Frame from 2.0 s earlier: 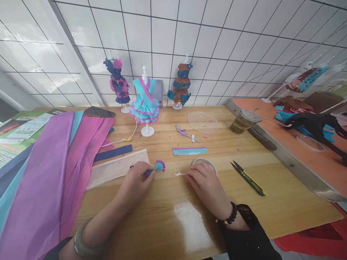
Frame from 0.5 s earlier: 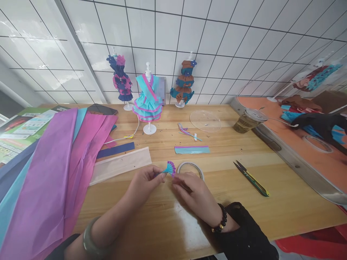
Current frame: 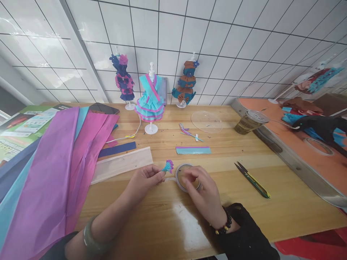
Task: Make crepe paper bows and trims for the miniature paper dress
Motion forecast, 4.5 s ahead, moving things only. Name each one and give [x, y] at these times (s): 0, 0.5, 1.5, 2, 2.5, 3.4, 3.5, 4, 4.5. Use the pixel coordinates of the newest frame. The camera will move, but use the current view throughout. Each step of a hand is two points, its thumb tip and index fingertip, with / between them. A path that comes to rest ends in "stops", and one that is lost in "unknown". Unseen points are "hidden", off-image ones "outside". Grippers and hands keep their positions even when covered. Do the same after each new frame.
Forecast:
turquoise and purple pleated paper bow: [165, 168] [164, 170] [161, 167] [160, 166] [159, 166] [155, 162] [155, 162] [156, 164] [158, 167]
roll of white double-sided tape: [189, 178] [182, 185] stops
left hand: [167, 173]/[164, 178] [166, 174]/[163, 178] [162, 171]/[162, 174] [159, 171]/[162, 171] [158, 171]/[160, 171] [155, 166]/[155, 167] [155, 167]/[155, 168] [156, 168]/[157, 169] [158, 171]/[161, 172]
right hand: [185, 180]/[182, 172] [173, 192]/[166, 190] [174, 209]/[169, 212] [162, 182]/[165, 180] [160, 178]/[159, 181] stops

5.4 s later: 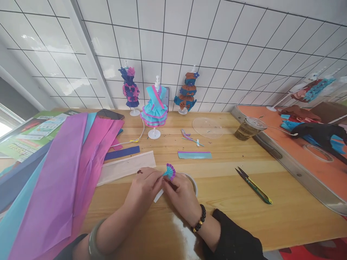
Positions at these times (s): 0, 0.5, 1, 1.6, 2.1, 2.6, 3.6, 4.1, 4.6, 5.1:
turquoise and purple pleated paper bow: [167, 173] [162, 171] [159, 166] [161, 169] [165, 170] [167, 171] [166, 171] [165, 172] [166, 170] [162, 168]
left hand: [161, 177]/[166, 176] [161, 175]/[163, 173] [160, 170]/[159, 171] [159, 174]/[161, 175] [158, 175]/[160, 178] [159, 176]/[161, 181] [160, 176]/[162, 178] [159, 175]/[163, 174] [159, 175]/[162, 174] [157, 173]/[159, 175]
right hand: [165, 181]/[162, 187] [163, 182]/[163, 178] [165, 180]/[162, 184] [166, 180]/[161, 184] [167, 176]/[162, 179] [167, 175]/[165, 184] [167, 175]/[164, 183] stops

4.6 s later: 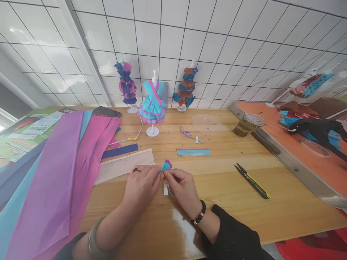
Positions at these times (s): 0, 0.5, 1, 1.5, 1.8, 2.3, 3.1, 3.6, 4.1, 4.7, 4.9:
turquoise and purple pleated paper bow: [164, 168] [160, 166] [163, 165] [166, 167] [165, 169] [164, 171] [163, 172] [163, 172] [163, 174] [164, 178] [164, 177]
left hand: [158, 172]/[161, 172] [156, 170]/[158, 173] [162, 170]/[161, 173] [165, 173]/[164, 175] [164, 170]/[164, 180] [164, 171]/[161, 180] [162, 169]/[162, 178] [161, 170]/[163, 177] [162, 172]/[162, 179] [163, 175]/[163, 187] [162, 175]/[163, 188]
right hand: [166, 173]/[162, 178] [165, 174]/[163, 178] [166, 172]/[163, 178] [167, 171]/[165, 178] [168, 171]/[167, 179] [168, 174]/[165, 181] [166, 173]/[159, 176] [167, 174]/[161, 177] [167, 174]/[161, 174] [167, 179]/[165, 183] [168, 180]/[165, 186]

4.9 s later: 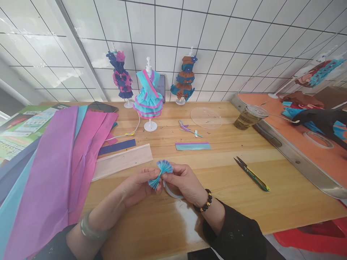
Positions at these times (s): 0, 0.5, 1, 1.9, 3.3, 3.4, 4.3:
turquoise and purple pleated paper bow: [161, 173] [160, 174] [162, 172] [162, 165] [161, 165] [161, 165] [161, 169]
left hand: [159, 171]/[160, 184] [159, 171]/[159, 184] [154, 163]/[156, 178] [163, 177]/[163, 163] [156, 169]/[157, 173] [156, 168]/[157, 173] [159, 170]/[159, 177]
right hand: [164, 176]/[162, 182] [163, 178]/[161, 179] [165, 171]/[163, 175] [165, 168]/[163, 170] [161, 171]/[159, 171] [162, 171]/[160, 171] [163, 172]/[159, 168]

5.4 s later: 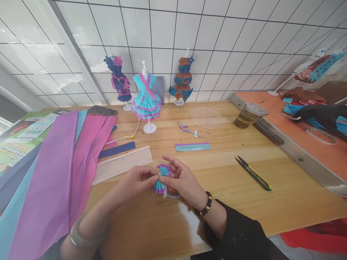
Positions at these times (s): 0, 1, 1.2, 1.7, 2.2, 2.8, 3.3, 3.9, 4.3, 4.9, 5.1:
turquoise and purple pleated paper bow: [162, 178] [158, 180] [157, 178] [146, 164] [142, 164] [147, 170] [147, 172] [147, 177] [149, 179] stops
roll of white double-sided tape: [175, 184] hidden hidden [175, 178] [178, 177] [189, 175] stops
left hand: [160, 177]/[160, 185] [156, 179]/[157, 187] [155, 175]/[155, 187] [142, 164]/[143, 170] [137, 164]/[139, 170] [144, 170]/[144, 177] [143, 170]/[143, 178] [146, 174]/[144, 184] [149, 177]/[148, 187] [152, 181]/[153, 185] [152, 181]/[151, 186]
right hand: [161, 177]/[163, 158] [157, 180]/[159, 158] [157, 183]/[160, 157] [160, 180]/[159, 164] [163, 180]/[157, 177] [175, 178]/[174, 163] [150, 183]/[146, 187] [161, 203]/[158, 207] [157, 182]/[152, 182] [158, 182]/[155, 188] [158, 183]/[153, 186]

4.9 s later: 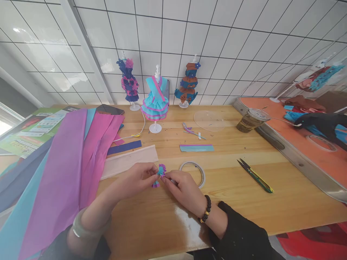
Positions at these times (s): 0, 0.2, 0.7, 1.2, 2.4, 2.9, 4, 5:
turquoise and purple pleated paper bow: [159, 175] [159, 175] [153, 170] [153, 171] [151, 164] [149, 163] [149, 159] [150, 158]
black and yellow thread snips: [256, 176] [256, 176] [256, 176] [252, 175] [168, 165] [166, 162] [154, 158] hidden
left hand: [161, 176]/[160, 181] [160, 176]/[159, 182] [157, 170]/[153, 175] [155, 171]/[151, 176] [148, 172]/[151, 172] [145, 170]/[149, 168] [142, 168]/[148, 163] [143, 165]/[149, 161]
right hand: [165, 179]/[162, 184] [165, 179]/[159, 182] [173, 180]/[172, 159] [243, 173]/[242, 165] [169, 166]/[170, 170] [170, 161]/[178, 167] [157, 159]/[172, 159] [158, 158]/[173, 156]

